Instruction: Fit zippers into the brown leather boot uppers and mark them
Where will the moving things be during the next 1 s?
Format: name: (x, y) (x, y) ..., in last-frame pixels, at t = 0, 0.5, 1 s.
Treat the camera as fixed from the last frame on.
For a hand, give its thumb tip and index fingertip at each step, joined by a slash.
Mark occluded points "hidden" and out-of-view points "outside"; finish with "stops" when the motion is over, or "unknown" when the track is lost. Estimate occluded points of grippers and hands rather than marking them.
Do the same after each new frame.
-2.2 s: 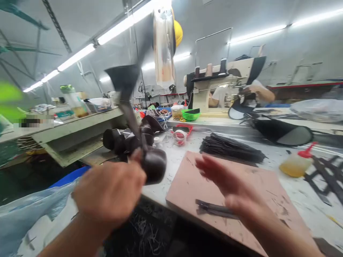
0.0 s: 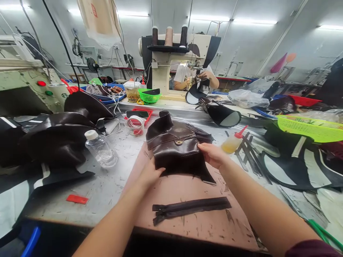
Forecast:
brown leather boot upper with buckle: (176, 148) (178, 145) (186, 169)
left hand: (165, 168)/(162, 151) (164, 157)/(157, 143) (164, 192)/(163, 183)
right hand: (195, 143)/(198, 146) (169, 176)/(167, 171) (179, 196)/(183, 214)

